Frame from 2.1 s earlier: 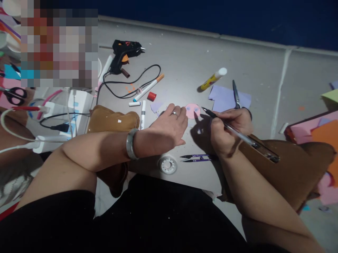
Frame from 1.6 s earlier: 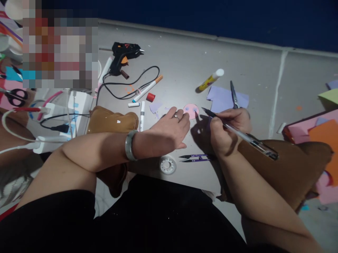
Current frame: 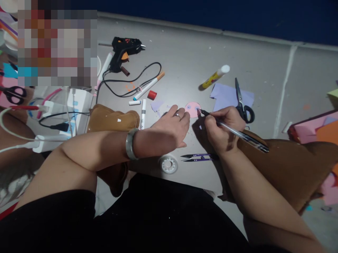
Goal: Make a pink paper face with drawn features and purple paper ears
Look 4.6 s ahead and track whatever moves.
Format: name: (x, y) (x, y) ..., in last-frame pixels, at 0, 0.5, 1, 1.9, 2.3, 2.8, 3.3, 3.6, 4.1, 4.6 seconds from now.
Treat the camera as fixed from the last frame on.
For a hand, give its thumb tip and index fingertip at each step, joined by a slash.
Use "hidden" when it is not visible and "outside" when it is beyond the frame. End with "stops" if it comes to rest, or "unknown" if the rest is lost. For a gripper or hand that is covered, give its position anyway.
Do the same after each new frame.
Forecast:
black and clear gel pen: (232, 130) (232, 130) (231, 130) (229, 131) (222, 130) (220, 130) (220, 129) (219, 129) (222, 131) (221, 131)
right hand: (205, 116)/(212, 117) (206, 117)/(212, 118) (207, 116)/(211, 117) (201, 115)/(207, 117) (196, 116)/(199, 116) stops

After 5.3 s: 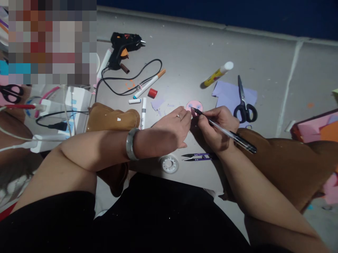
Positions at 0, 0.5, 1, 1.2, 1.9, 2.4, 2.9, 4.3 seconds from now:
black and clear gel pen: (224, 130) (225, 130) (224, 130) (222, 129) (220, 129) (221, 129) (222, 129) (237, 131)
right hand: (196, 115)/(199, 115) (198, 116)/(200, 116) (197, 116)/(200, 115) (198, 116)/(199, 116) (196, 115)/(198, 115) (196, 116)/(199, 116) (196, 114)/(200, 117) (210, 116)/(215, 117)

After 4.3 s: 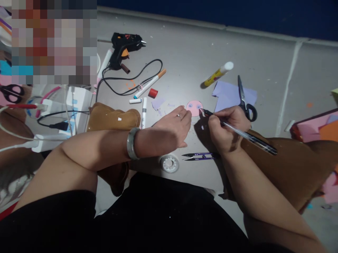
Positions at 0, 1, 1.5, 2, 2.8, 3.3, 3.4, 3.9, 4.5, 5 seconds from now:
black and clear gel pen: (237, 131) (235, 129) (242, 129) (241, 125) (234, 124) (233, 125) stops
right hand: (210, 115)/(215, 117) (208, 115)/(213, 116) (215, 111)/(220, 113) (217, 107)/(222, 107) (200, 114)/(205, 114) (199, 115)/(203, 115) stops

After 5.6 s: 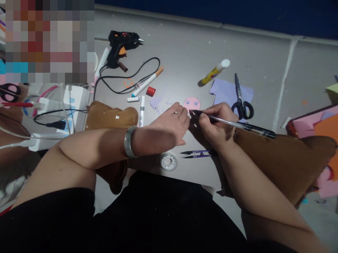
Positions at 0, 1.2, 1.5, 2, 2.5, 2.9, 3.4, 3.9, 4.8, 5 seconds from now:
black and clear gel pen: (231, 123) (237, 122) (238, 122) (238, 122) (238, 122) (241, 120) (242, 120) outside (277, 91) (274, 93)
left hand: (183, 138)/(186, 114) (182, 137)/(186, 116) (183, 138)/(186, 115) (182, 138)/(186, 115) (183, 138)/(186, 116) (182, 138)/(186, 115) (184, 135)/(186, 115) (155, 69)/(160, 68) (122, 81)/(125, 75) (127, 79)/(127, 74)
right hand: (198, 114)/(201, 114) (204, 112)/(209, 114) (202, 112)/(208, 113) (202, 112)/(209, 114) (206, 112)/(210, 114) (206, 108)/(212, 112) (212, 107)/(217, 109) outside/(336, 52) (273, 87)/(270, 88) (267, 87)/(267, 87)

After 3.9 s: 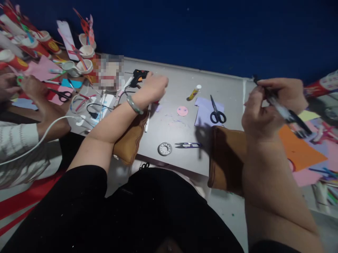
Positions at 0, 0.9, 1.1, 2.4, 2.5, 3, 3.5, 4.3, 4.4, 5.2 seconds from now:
black and clear gel pen: (280, 108) (242, 109) (240, 110) hidden hidden (244, 102) stops
thin orange paper scrap: hidden hidden hidden (201, 87) (202, 95) (200, 96) (201, 99) (200, 105) (200, 107) (198, 110)
left hand: (161, 88)/(164, 89) (139, 95)/(141, 92) (142, 94)/(142, 92) (199, 86)/(199, 89) (202, 91)/(199, 93) (205, 94)/(197, 94) (200, 98)/(195, 98) (199, 107)/(197, 108) (198, 108)/(199, 107) (194, 110)/(194, 111)
right hand: (248, 89)/(247, 83) (241, 107)/(237, 106) (237, 106)/(235, 106) (206, 106)/(211, 101) (197, 112)/(201, 98) (193, 108)/(196, 101) (200, 101)/(205, 105) (197, 102)/(203, 108) stops

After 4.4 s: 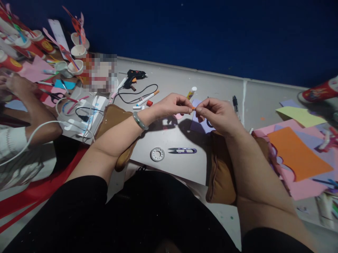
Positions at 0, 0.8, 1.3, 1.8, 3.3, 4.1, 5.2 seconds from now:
black-handled scissors: (210, 122) (210, 122) (213, 114) (218, 109) (187, 100) stops
thin orange paper scrap: (193, 110) (191, 113) (187, 92) (186, 82) (187, 74) stops
left hand: (192, 111)/(192, 111) (188, 114)/(187, 115) (184, 93)/(182, 94) (184, 84)/(179, 86) (184, 75)/(181, 79) stops
right hand: (189, 108)/(197, 112) (191, 108)/(197, 111) (212, 121)/(220, 122) (219, 117)/(229, 121) (175, 120)/(187, 118) (177, 119)/(187, 119) (178, 116)/(188, 119)

